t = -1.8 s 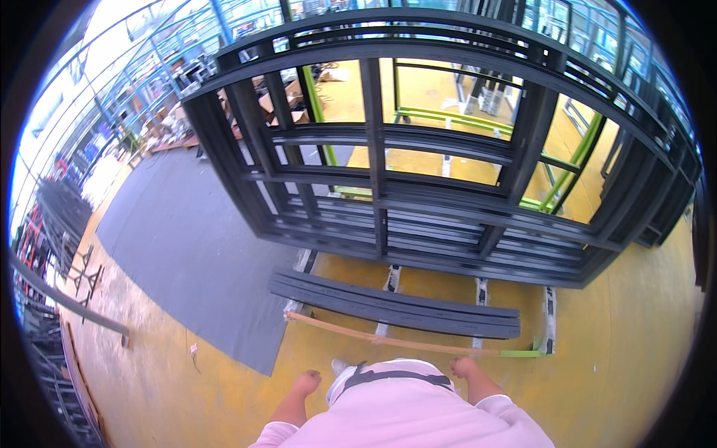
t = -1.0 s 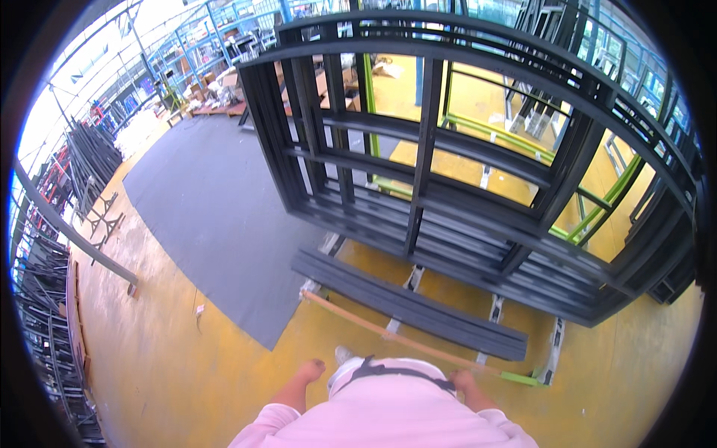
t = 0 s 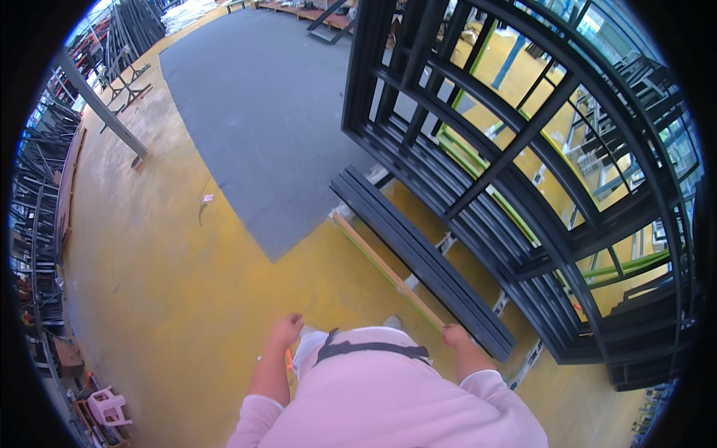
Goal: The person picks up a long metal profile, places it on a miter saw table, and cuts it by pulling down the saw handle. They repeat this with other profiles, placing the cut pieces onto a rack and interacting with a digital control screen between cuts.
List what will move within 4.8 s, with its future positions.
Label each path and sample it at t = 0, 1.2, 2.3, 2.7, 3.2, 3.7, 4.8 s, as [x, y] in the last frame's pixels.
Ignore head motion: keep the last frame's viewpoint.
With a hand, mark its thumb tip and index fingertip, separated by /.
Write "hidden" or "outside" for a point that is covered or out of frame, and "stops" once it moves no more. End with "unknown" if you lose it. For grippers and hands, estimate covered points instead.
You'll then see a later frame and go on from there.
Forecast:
left hand: [301, 322]/[298, 317] [189, 398]/[195, 398] [110, 365]/[115, 367] [97, 359]/[100, 359] [72, 363]/[76, 365] [67, 352]/[69, 353] [57, 349]/[58, 349]
right hand: [442, 332]/[443, 328] [208, 235]/[210, 235] [94, 281]/[96, 279] unknown

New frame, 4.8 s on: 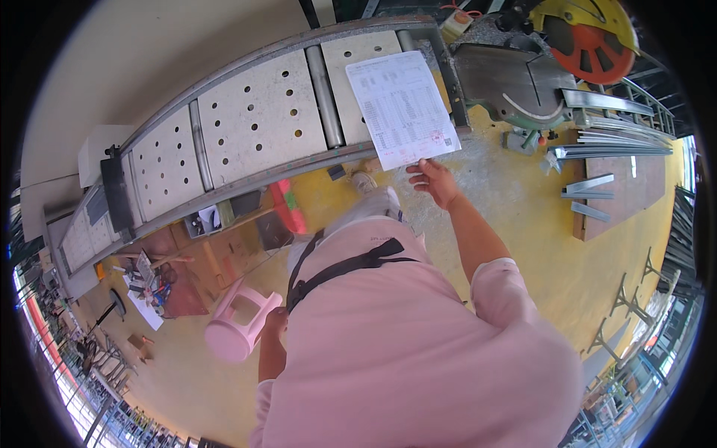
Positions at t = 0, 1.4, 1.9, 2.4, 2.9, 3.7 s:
printed paper sheet: [402, 109] [363, 101] stops
left hand: [286, 311]/[289, 308] [299, 268]/[299, 266] [304, 279]/[309, 288] [300, 270]/[306, 281] [303, 276]/[306, 285] [304, 290]/[305, 291]
right hand: [420, 161]/[412, 165] [423, 189]/[434, 191] [420, 157]/[435, 161] [375, 81]/[394, 83] [333, 33]/[336, 26] unknown

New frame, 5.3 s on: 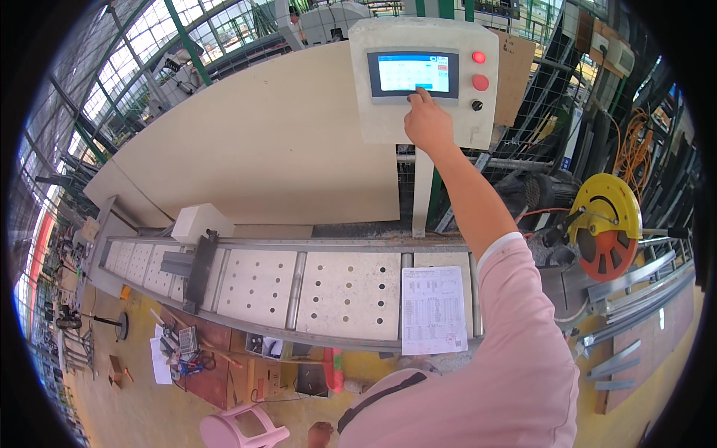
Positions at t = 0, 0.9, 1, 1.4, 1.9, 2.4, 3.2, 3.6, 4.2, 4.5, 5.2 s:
shorter gray metal profile: [631, 278] [631, 278] [631, 278] [631, 278] [631, 278] [631, 278] [631, 278] [621, 284] [544, 334] [493, 346] [486, 325]
left hand: [326, 425]/[327, 427] [330, 426]/[331, 427] [330, 426]/[331, 427] [331, 426]/[331, 426] [344, 428]/[343, 427] [347, 435]/[349, 435] [411, 429]/[410, 430] [536, 380]/[529, 380] [407, 362]/[414, 351] [351, 353]/[356, 342] [346, 322]/[351, 316]
right hand: [413, 113]/[413, 101] [412, 115]/[411, 101] [415, 115]/[415, 101] [419, 118]/[420, 106] [415, 278]/[413, 273] [499, 423]/[500, 422] [593, 308]/[589, 311] [590, 299]/[590, 302] [586, 316]/[578, 313] [575, 319]/[567, 316] [516, 323]/[507, 327]

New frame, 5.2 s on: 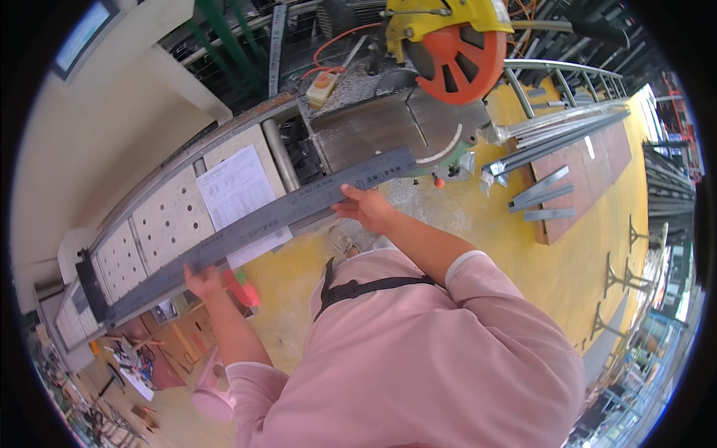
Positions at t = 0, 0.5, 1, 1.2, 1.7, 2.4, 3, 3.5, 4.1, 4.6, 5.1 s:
shorter gray metal profile: [255, 227] [407, 217] [529, 202] [557, 196] [564, 203] [534, 197] [556, 189] stops
clear plastic wrap: [493, 170] [493, 170] [493, 170] [493, 170] [493, 170] [493, 166] [474, 166] [452, 201] [487, 199] stops
long dark grooved metal profile: [555, 143] [555, 143] [555, 143] [555, 143] [555, 143] [555, 143] [533, 152] [531, 167] [601, 183] stops
long gray metal profile: hidden hidden hidden hidden hidden hidden hidden [501, 165] [516, 161] [573, 159] [580, 178]
left hand: [183, 263]/[187, 253] [138, 305]/[141, 289] [348, 252]/[330, 228] [449, 233]/[437, 212] [516, 220]/[513, 215] [485, 175]/[484, 164] [470, 169]/[466, 168] [448, 197]/[443, 195] [493, 173]/[485, 167] [513, 196]/[506, 191] [451, 289]/[430, 274]
right hand: [345, 187]/[340, 193] [510, 180]/[497, 174] [506, 196]/[502, 193] [531, 197]/[527, 194] [540, 217]/[533, 223] [509, 203]/[513, 205] [492, 172]/[491, 177] [513, 185]/[512, 188] [499, 203]/[502, 205] [522, 199]/[512, 200] [567, 180]/[553, 174]

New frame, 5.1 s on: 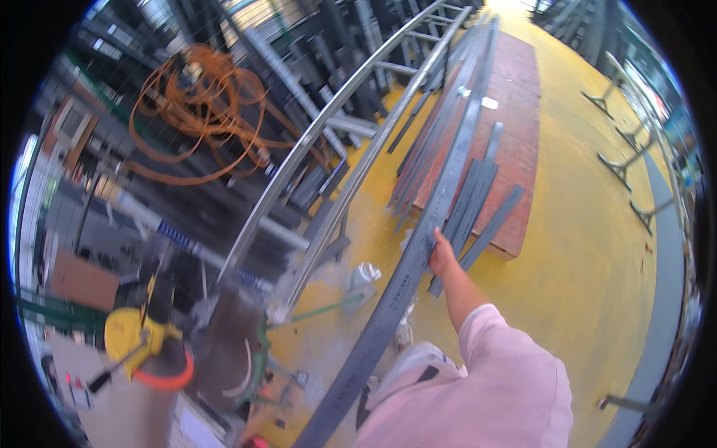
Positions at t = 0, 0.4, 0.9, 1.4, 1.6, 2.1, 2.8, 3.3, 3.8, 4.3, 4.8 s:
long gray metal profile: [429, 230] [394, 271] [375, 299] [394, 225] [390, 204] [360, 201] [327, 226] [310, 267] [333, 271] [330, 245] [306, 244]
left hand: outside outside/[310, 446] outside [188, 387]/[191, 380] [178, 365]/[182, 358] [163, 355]/[168, 348] [169, 370]/[174, 363] [249, 417]/[251, 410] [284, 371]/[286, 369] [249, 415]/[250, 427] [238, 385]/[240, 396]
right hand: [435, 230]/[419, 236] [358, 315]/[350, 320] [356, 328]/[337, 336] [421, 174]/[401, 175] [413, 149]/[392, 154] [383, 144]/[364, 148] [356, 170]/[344, 177] [292, 316]/[267, 296] [376, 229]/[345, 220] [399, 169]/[361, 164] [347, 214]/[314, 207]

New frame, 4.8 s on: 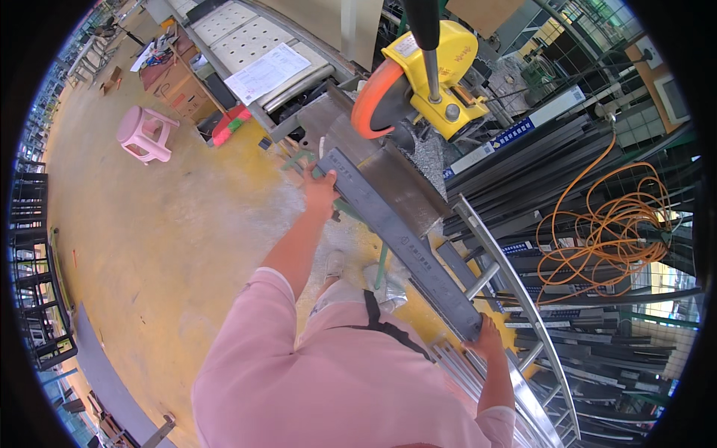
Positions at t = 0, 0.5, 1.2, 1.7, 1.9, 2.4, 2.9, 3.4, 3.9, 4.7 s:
long gray metal profile: [463, 319] [482, 292] [484, 302] [486, 301] [488, 300] [488, 304] [488, 302] [478, 290] [493, 313] [446, 238]
yellow and orange miter saw head: [423, 78] [423, 78] [423, 78] [423, 78] [423, 78] [423, 78] [423, 78] [409, 79] [393, 132] [402, 143]
left hand: [332, 173]/[317, 165] [393, 192]/[384, 202] [403, 201]/[398, 215] [405, 200]/[401, 217] [404, 199]/[401, 218] [404, 201]/[400, 221] [417, 204]/[413, 226] [422, 209]/[418, 224] [421, 207]/[415, 223] [425, 208]/[421, 225]
right hand: [468, 346]/[486, 317] [483, 323]/[497, 300] [510, 332]/[506, 321] [512, 327]/[506, 317] [512, 327]/[504, 320] [510, 328]/[499, 320] [502, 322]/[490, 328] [466, 52]/[426, 45] [299, 237]/[292, 224] [297, 241]/[302, 234]

